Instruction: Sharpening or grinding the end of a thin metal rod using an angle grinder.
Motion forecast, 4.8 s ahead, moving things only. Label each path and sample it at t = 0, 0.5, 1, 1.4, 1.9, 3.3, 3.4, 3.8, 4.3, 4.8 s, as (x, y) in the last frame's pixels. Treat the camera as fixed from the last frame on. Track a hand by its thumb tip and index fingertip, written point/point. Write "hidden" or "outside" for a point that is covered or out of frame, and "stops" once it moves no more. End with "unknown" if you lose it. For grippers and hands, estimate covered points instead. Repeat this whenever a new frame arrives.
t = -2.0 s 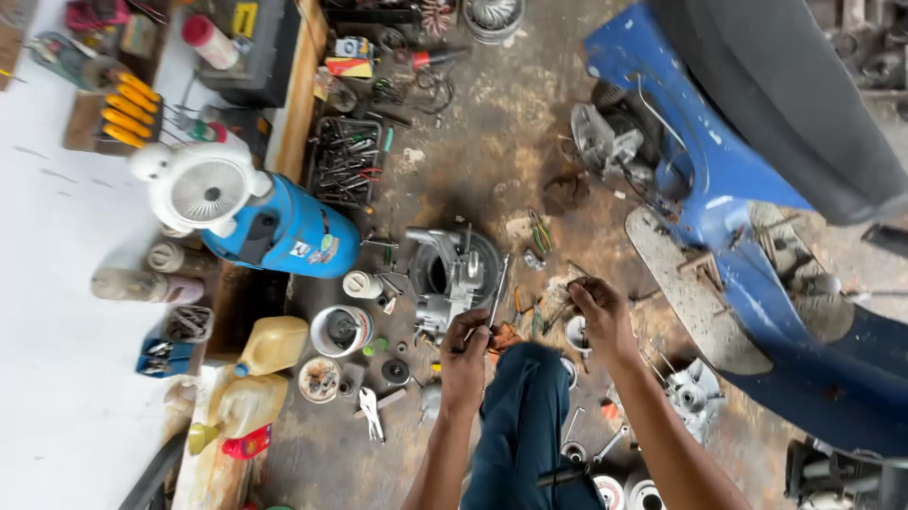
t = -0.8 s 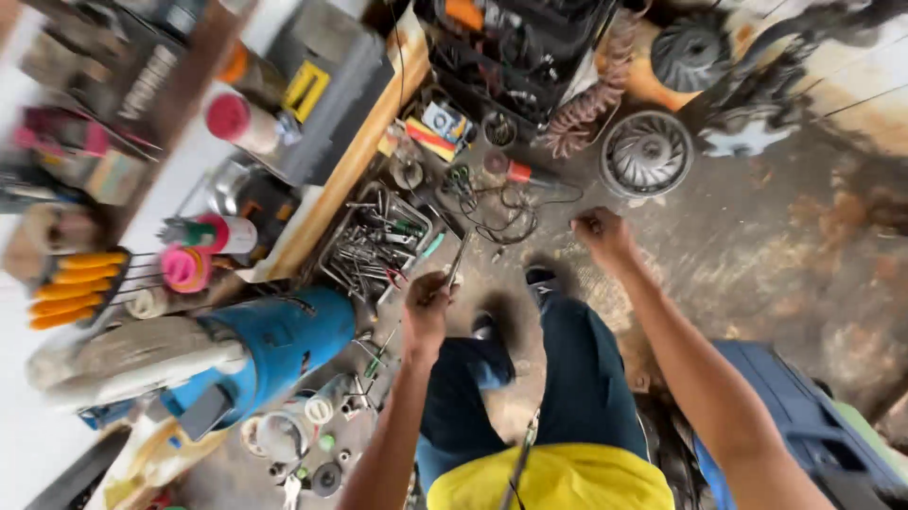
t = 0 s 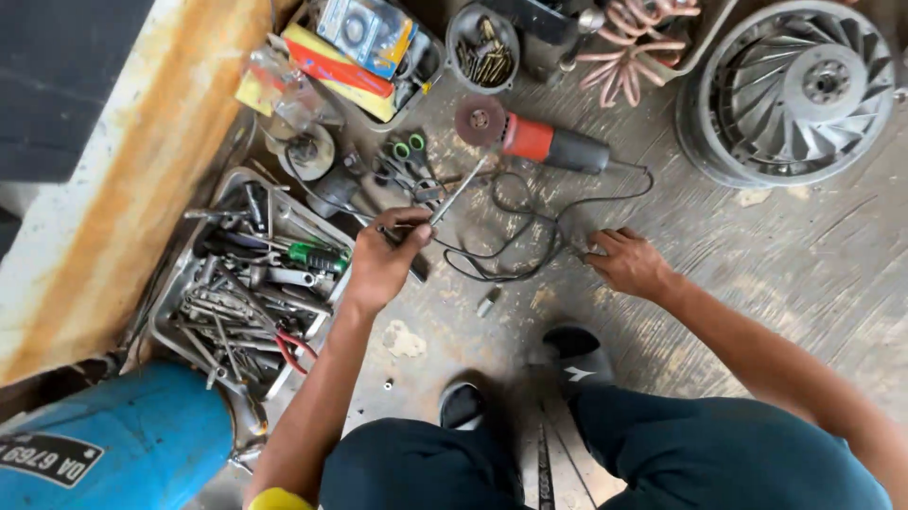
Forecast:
thin metal rod: (451, 198) (440, 181) (417, 159) (423, 149) (417, 101) (417, 101) (417, 101) (417, 101) (417, 101) (401, 104)
red and black angle grinder: (533, 140) (514, 109) (540, 76) (536, 76) (518, 104) (536, 88) (539, 93) (533, 100) (537, 109) (548, 135)
left hand: (424, 231)/(424, 217) (415, 211)/(404, 208) (410, 187)/(396, 188) (412, 193)/(389, 173) (522, 182)/(507, 172) (545, 155)/(552, 179) (547, 150)/(553, 177) (527, 169)/(538, 182) (424, 170)/(422, 170) (420, 176)/(407, 167)
right hand: (587, 263)/(592, 259) (528, 149)/(538, 105) (530, 132)/(559, 94) (528, 150)/(545, 129) (518, 145)/(552, 131) (602, 124)/(571, 102) (605, 125)/(587, 97) (518, 155)/(541, 141) (541, 162)/(559, 139) (546, 198)/(572, 155)

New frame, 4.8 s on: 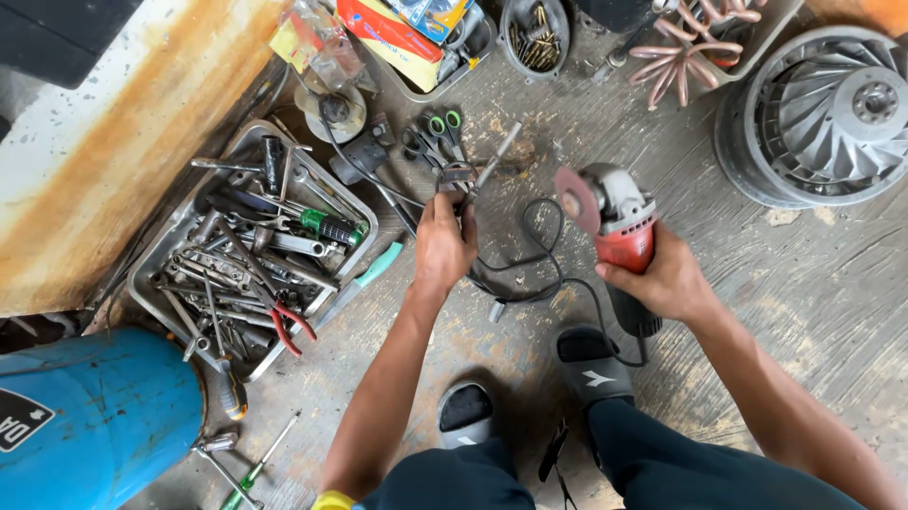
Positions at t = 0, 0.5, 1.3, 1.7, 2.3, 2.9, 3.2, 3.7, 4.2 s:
thin metal rod: (491, 164) (510, 171) (546, 169) (549, 175) (547, 180) (543, 181) (541, 175) (543, 178) (543, 183)
red and black angle grinder: (623, 241) (624, 231) (636, 252) (631, 258) stops
left hand: (472, 212)/(462, 200) (485, 214)/(480, 204) (502, 213)/(500, 202) (505, 218)/(499, 209) stops
right hand: (588, 274)/(622, 238) (593, 265)/(622, 222) (601, 278)/(637, 241) (600, 283)/(635, 245) stops

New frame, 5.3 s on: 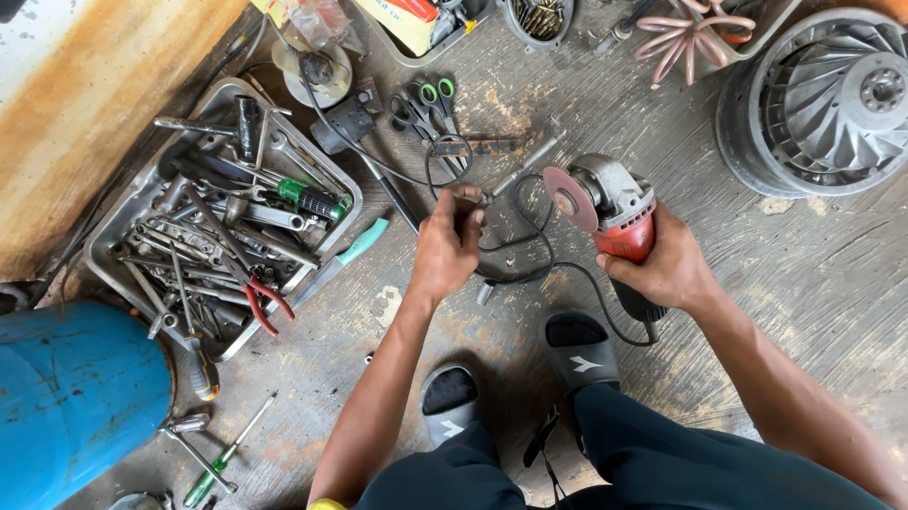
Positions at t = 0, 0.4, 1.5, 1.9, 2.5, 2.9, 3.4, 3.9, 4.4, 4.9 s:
red and black angle grinder: (623, 234) (620, 234) (602, 240) (601, 242) stops
left hand: (479, 217)/(479, 193) (481, 216)/(481, 191) (491, 219)/(479, 202) (494, 215)/(482, 202) (496, 216)/(487, 203) (493, 217)/(482, 203) (494, 218)/(485, 205) (493, 217)/(484, 205) (493, 220)/(485, 208) (492, 217)/(489, 210)
right hand: (592, 264)/(622, 222) (591, 266)/(618, 222) (575, 270)/(604, 225) (575, 272)/(603, 228) stops

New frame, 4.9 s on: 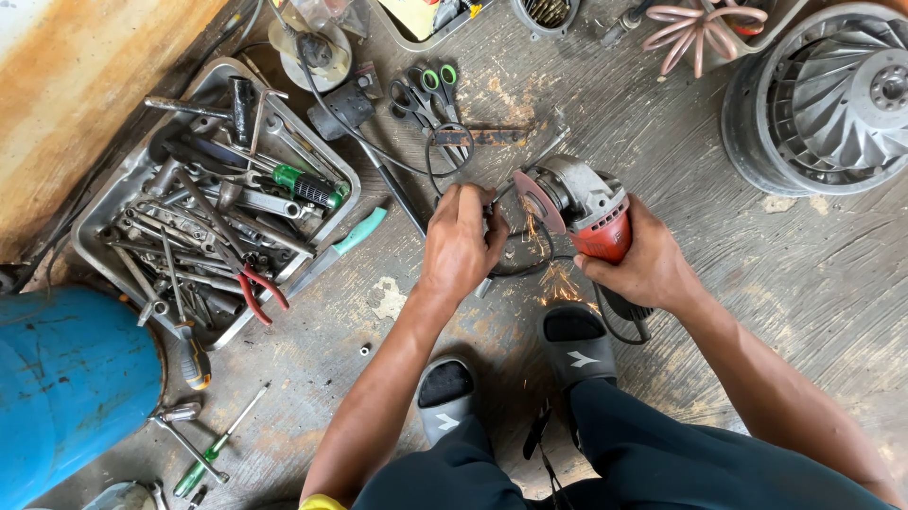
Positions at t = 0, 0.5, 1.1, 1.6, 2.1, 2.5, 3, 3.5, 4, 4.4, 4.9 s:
red and black angle grinder: (602, 234) (600, 234) (600, 234) (626, 236) (627, 244) (621, 249) (619, 249) (624, 253) (618, 252) (610, 246) (606, 243)
right hand: (576, 265)/(603, 215) (574, 264)/(600, 216) (576, 265)/(603, 217) (596, 270)/(626, 229) (591, 272)/(629, 233) (584, 275)/(622, 230) (584, 277)/(618, 234) (585, 280)/(621, 237) (584, 280)/(620, 236) (582, 276)/(613, 232) (577, 272)/(606, 222)

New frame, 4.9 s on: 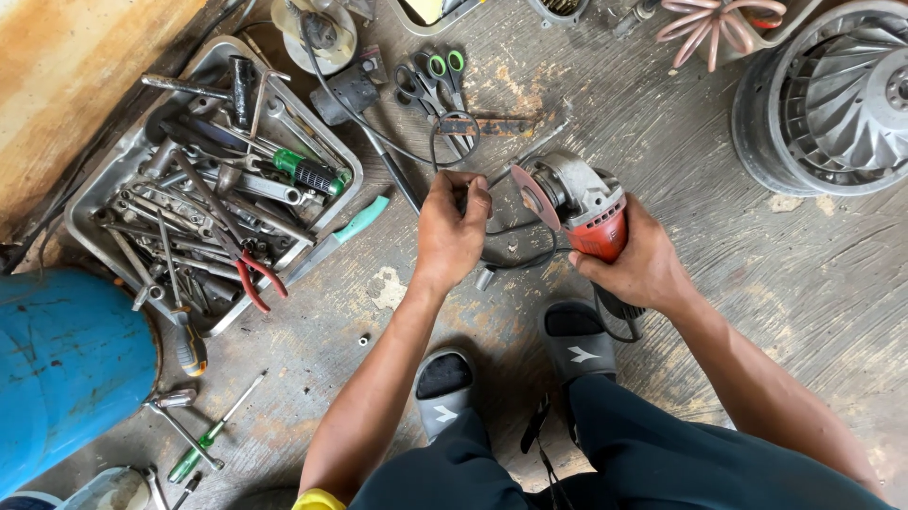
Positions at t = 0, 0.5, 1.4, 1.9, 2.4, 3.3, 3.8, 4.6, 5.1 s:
thin metal rod: (515, 163) (513, 165) (510, 164) (509, 162) (506, 161) (505, 159) (500, 166) (490, 176) (494, 164)
red and black angle grinder: (597, 231) (595, 229) (592, 226) (592, 224) (589, 222) (588, 218) (588, 217) (582, 213) (605, 208)
left hand: (481, 185)/(485, 188) (480, 185)/(484, 189) (478, 186)/(482, 187) (475, 184)/(481, 186) (473, 183)/(477, 184) (475, 184)/(474, 184) (478, 188)/(474, 183) (479, 191)/(473, 186) (467, 190)/(466, 184)
right hand: (570, 261)/(597, 211) (568, 259)/(595, 212) (567, 257)/(593, 210) (566, 256)/(592, 207) (563, 254)/(588, 205) (565, 252)/(588, 201) (563, 250)/(587, 200) (555, 245)/(581, 199) (582, 241)/(604, 202)

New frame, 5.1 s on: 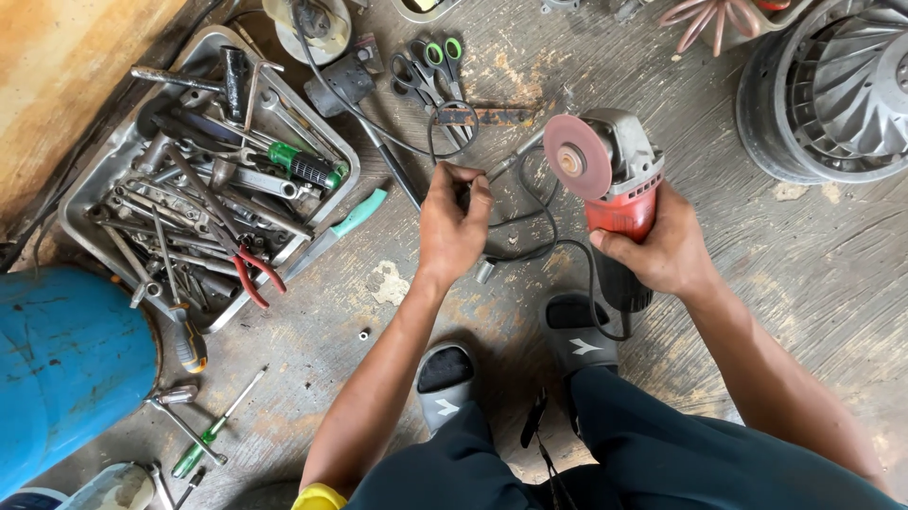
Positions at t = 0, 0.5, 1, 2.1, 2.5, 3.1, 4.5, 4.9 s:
thin metal rod: (509, 160) (505, 145) (515, 148) (463, 146) (486, 140) (520, 131) (525, 138) (526, 141)
red and black angle grinder: (619, 210) (612, 223) (614, 223) (610, 182) (609, 179) (631, 196) (622, 202) (621, 206)
left hand: (480, 184)/(479, 179) (466, 183)/(474, 179) (482, 190)/(490, 187) (469, 200)/(458, 188) (476, 197)/(470, 181) (499, 181)/(497, 163) stops
right hand: (594, 243)/(618, 204) (581, 251)/(612, 209) (583, 252)/(614, 208) (606, 225)/(613, 153) (605, 222)/(615, 148) (617, 235)/(639, 167) (592, 232)/(622, 191) (591, 236)/(624, 193)

